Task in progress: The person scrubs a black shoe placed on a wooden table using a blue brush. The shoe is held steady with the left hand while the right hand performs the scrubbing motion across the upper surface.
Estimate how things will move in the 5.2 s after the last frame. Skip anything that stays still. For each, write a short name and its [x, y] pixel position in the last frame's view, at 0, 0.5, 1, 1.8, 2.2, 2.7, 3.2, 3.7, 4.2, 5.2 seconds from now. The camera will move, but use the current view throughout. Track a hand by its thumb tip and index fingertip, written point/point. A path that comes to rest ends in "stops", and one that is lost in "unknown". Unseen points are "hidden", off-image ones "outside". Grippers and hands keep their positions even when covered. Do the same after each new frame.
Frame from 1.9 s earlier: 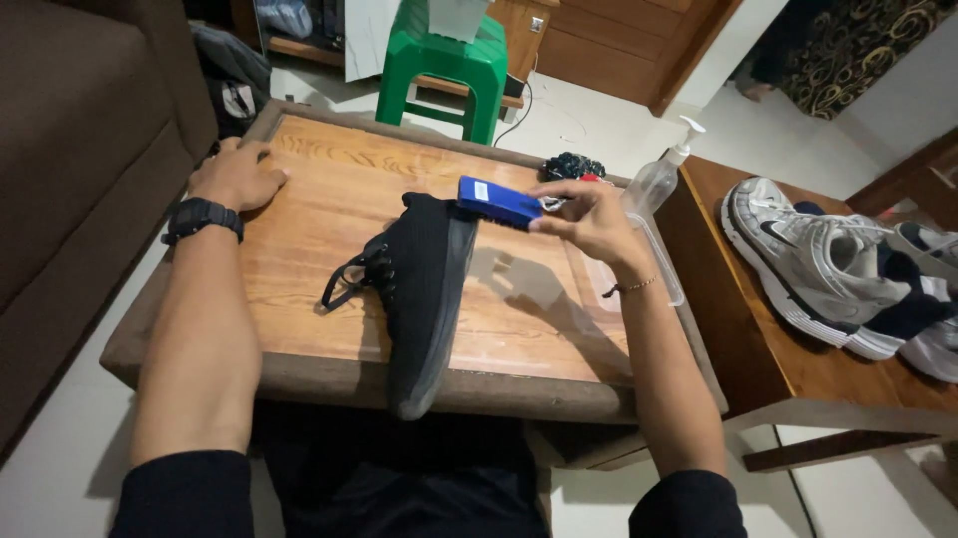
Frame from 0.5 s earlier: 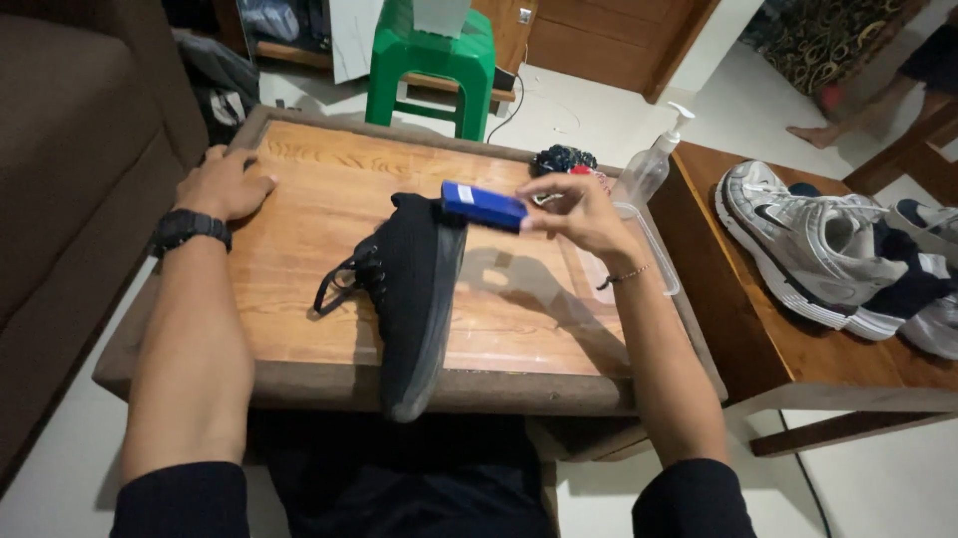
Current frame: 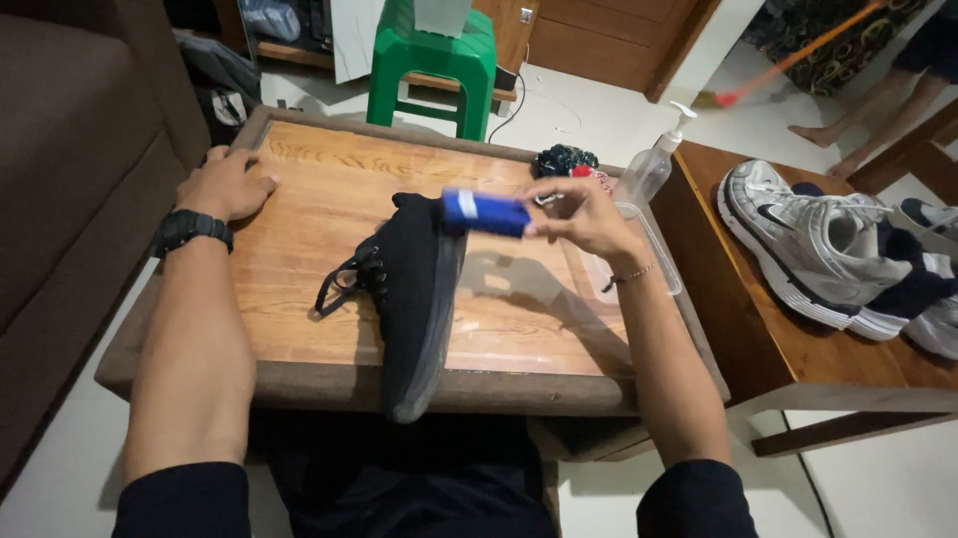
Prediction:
blue shoe brush: [485, 214] [482, 225] [486, 236] [497, 317] [506, 331] [485, 225] [482, 213] [481, 220] [477, 220] [476, 229]
right hand: [520, 235]/[518, 194] [522, 241]/[517, 206] [524, 240]/[519, 211] [532, 292]/[490, 206] [520, 326]/[474, 309] [495, 221]/[482, 201] [499, 204]/[484, 191] [496, 206]/[481, 202] [488, 248]/[471, 197] [497, 262]/[473, 207]

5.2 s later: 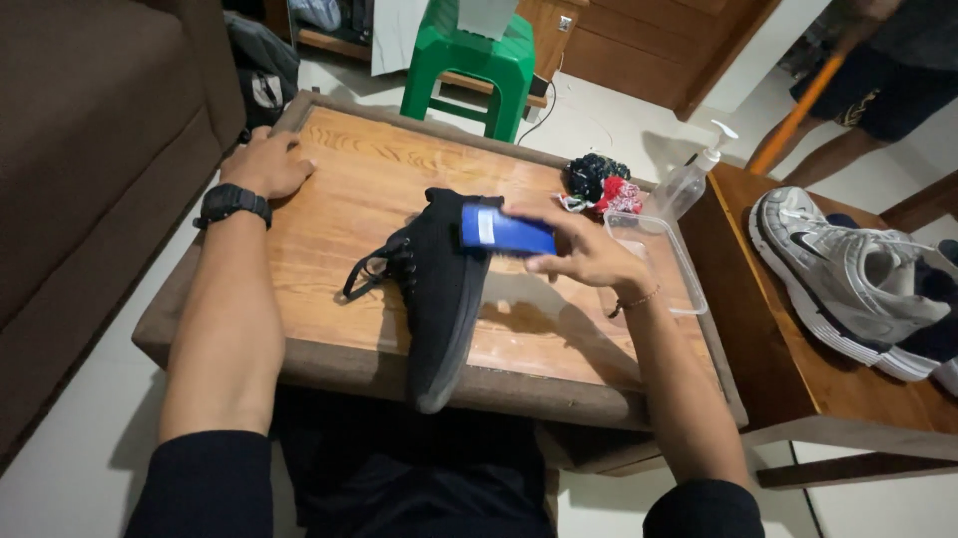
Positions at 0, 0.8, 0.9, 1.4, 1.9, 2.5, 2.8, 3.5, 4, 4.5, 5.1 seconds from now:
blue shoe brush: [507, 232] [511, 236] [514, 209] [514, 215] [511, 219] [516, 246] [515, 237] [517, 231] [522, 209] [528, 206] [536, 216]
right hand: [525, 267]/[507, 210] [530, 264]/[509, 214] [529, 241]/[517, 189] [530, 247]/[524, 200] [527, 252]/[522, 205] [546, 275]/[533, 219] [545, 261]/[536, 212] [537, 259]/[528, 210] [541, 244]/[538, 193] [551, 241]/[546, 197] [555, 245]/[547, 195]

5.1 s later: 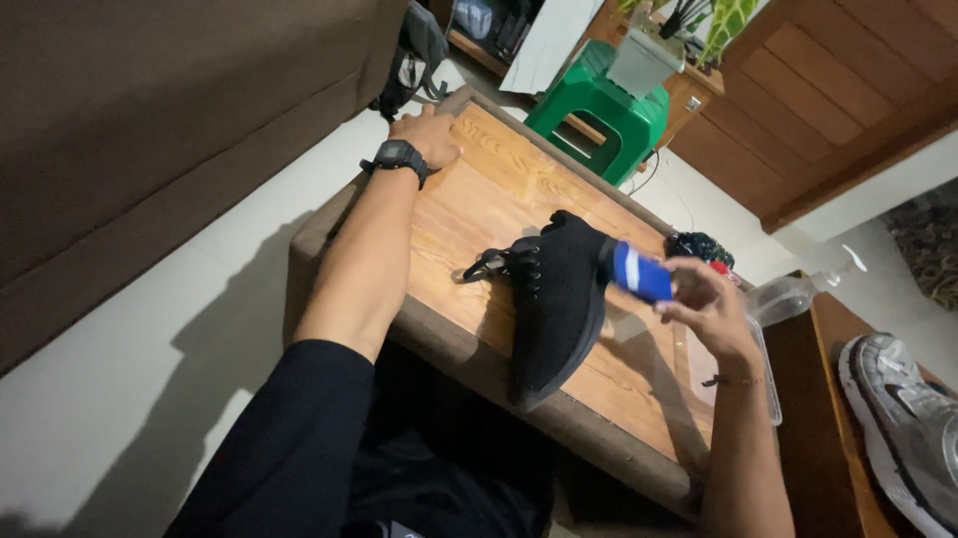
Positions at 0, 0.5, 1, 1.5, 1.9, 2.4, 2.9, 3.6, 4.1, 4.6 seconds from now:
blue shoe brush: [641, 275] [637, 273] [634, 272] [634, 274] [634, 274] [621, 384] [623, 411] [641, 314] [680, 264] [636, 264]
right hand: [649, 307]/[657, 260] [659, 312]/[658, 269] [653, 310]/[656, 265] [652, 306]/[654, 259] [654, 312]/[655, 265] [622, 336]/[613, 288] [612, 369]/[617, 321] [677, 317]/[676, 302] [713, 298]/[723, 270] [651, 305]/[665, 296]

